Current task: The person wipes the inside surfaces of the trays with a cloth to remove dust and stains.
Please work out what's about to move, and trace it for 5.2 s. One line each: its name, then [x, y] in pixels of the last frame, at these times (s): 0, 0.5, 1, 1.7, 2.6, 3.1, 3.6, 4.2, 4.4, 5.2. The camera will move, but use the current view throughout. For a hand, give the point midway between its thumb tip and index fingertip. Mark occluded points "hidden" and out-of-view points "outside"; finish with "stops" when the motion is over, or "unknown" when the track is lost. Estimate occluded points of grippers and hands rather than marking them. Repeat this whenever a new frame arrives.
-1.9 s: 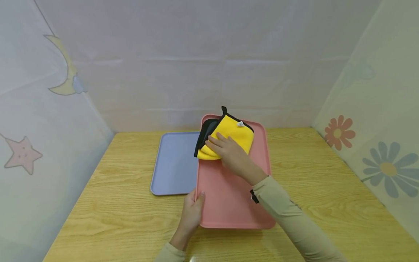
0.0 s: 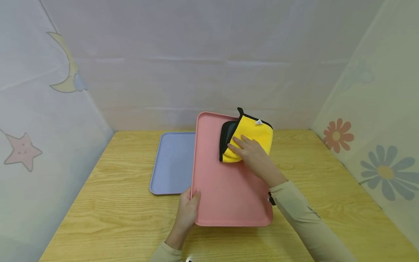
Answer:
yellow cloth with black trim: [246, 138] [250, 141] [251, 144] [244, 146] [233, 146] [230, 144] [237, 145] [250, 147] [256, 150] [258, 158]
right hand: [240, 149] [246, 149] [243, 152] [231, 150] [219, 150] [219, 150] [229, 152] [241, 150] [245, 151] [245, 150]

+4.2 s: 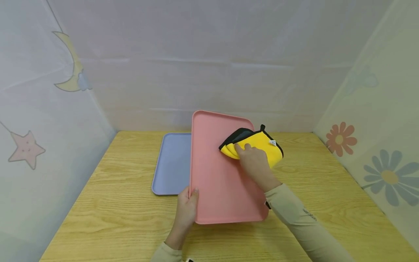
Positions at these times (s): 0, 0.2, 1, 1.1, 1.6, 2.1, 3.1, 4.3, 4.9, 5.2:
pink tray: [227, 166] [227, 166] [228, 165] [229, 165] [233, 167] [236, 169] [237, 170] [230, 167] [227, 164] [227, 164]
yellow cloth with black trim: [253, 148] [259, 152] [261, 160] [260, 160] [250, 159] [242, 157] [234, 153] [250, 149] [259, 153] [260, 159]
left hand: [204, 188] [203, 188] [206, 187] [207, 188] [210, 189] [213, 190] [214, 191] [207, 188] stops
right hand: [244, 151] [248, 153] [248, 152] [247, 151] [236, 149] [227, 149] [217, 155] [240, 154] [247, 155] [246, 156]

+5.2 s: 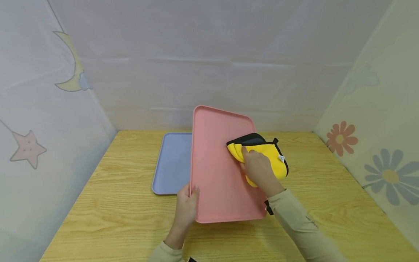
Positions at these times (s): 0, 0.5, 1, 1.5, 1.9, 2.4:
yellow cloth with black trim: [260, 158] [253, 161] [240, 160] [230, 159] [225, 159] hidden
right hand: [245, 156] [237, 156] [223, 156] [211, 158] [207, 161] unknown

